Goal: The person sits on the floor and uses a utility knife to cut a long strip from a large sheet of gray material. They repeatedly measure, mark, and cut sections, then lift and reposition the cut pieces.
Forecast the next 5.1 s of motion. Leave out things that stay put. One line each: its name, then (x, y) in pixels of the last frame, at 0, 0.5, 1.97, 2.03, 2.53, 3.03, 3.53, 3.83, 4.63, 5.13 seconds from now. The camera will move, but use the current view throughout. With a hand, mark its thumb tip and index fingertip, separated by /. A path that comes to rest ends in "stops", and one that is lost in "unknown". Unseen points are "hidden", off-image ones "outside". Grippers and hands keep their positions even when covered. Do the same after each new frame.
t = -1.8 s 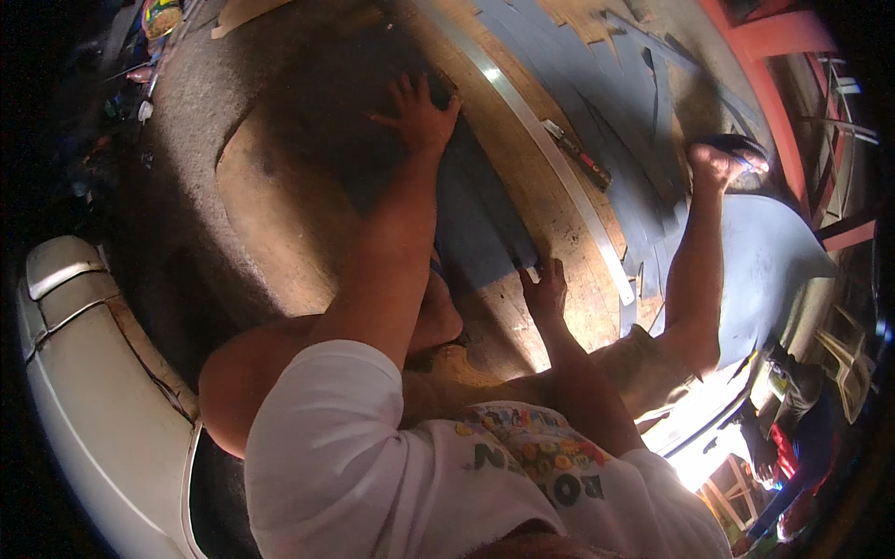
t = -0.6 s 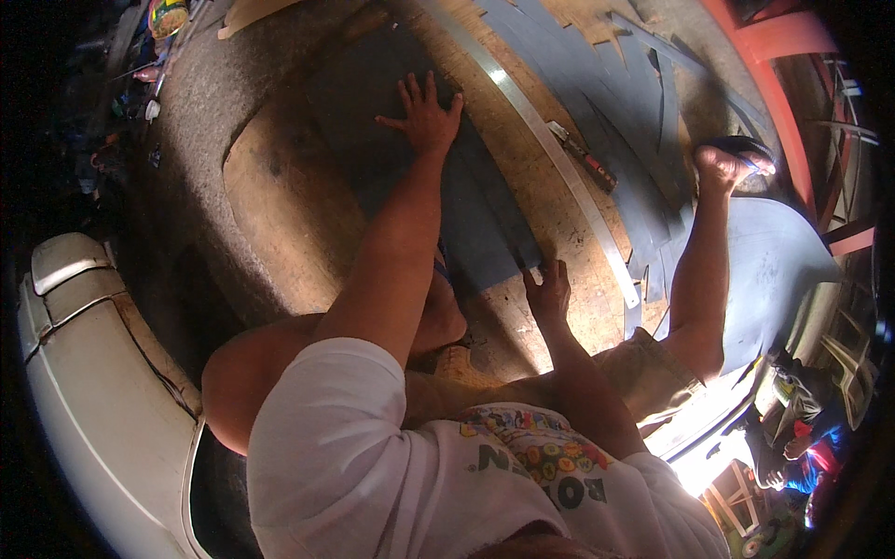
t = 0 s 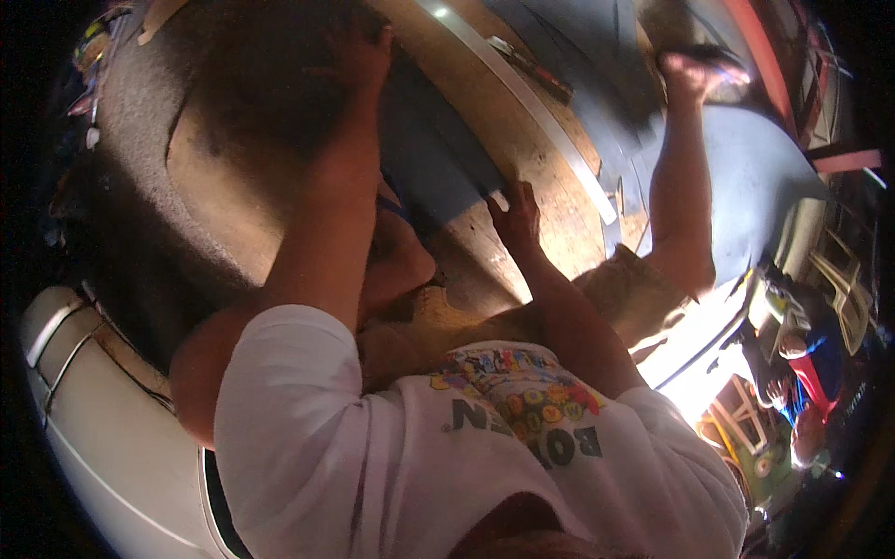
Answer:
right hand: (492, 198)/(509, 179) (491, 198)/(508, 178) (492, 197)/(511, 175) (491, 197)/(511, 176) (491, 198)/(512, 171) (489, 198)/(512, 169) (489, 195)/(512, 168) (544, 107)/(560, 93) (616, 111)/(632, 108) (598, 114)/(608, 112)

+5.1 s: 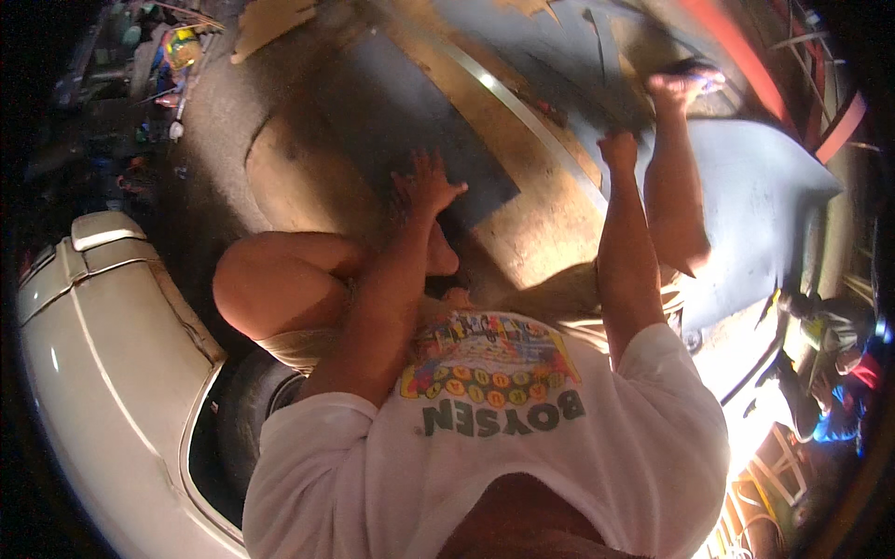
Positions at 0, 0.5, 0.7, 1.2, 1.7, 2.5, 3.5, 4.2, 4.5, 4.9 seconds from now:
small white chalk piece: hidden hidden hidden hidden (551, 81) hidden hidden hidden (522, 194) (442, 77)
right hand: (598, 141)/(607, 138) (537, 264)/(526, 261) (551, 228)/(548, 224) (574, 150)/(588, 131) (563, 124)/(573, 104) (529, 150)/(529, 146) (503, 207)/(504, 202) (504, 207)/(504, 202) (515, 189)/(517, 183) (439, 76)/(440, 69)

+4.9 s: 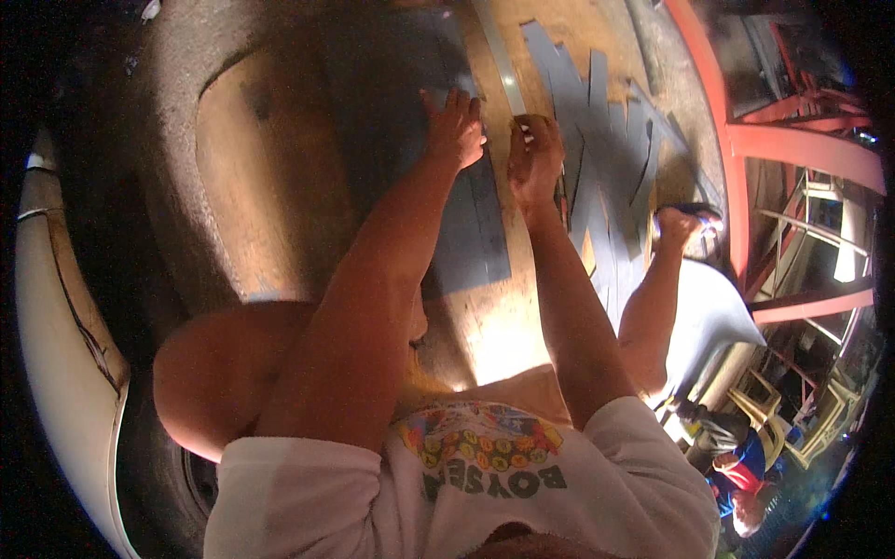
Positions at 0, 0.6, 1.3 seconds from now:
left hand: (481, 138)/(471, 102) (471, 123)/(467, 84) (475, 126)/(474, 84)
right hand: (518, 126)/(521, 117) (446, 57)/(451, 51) (448, 44)/(452, 44)

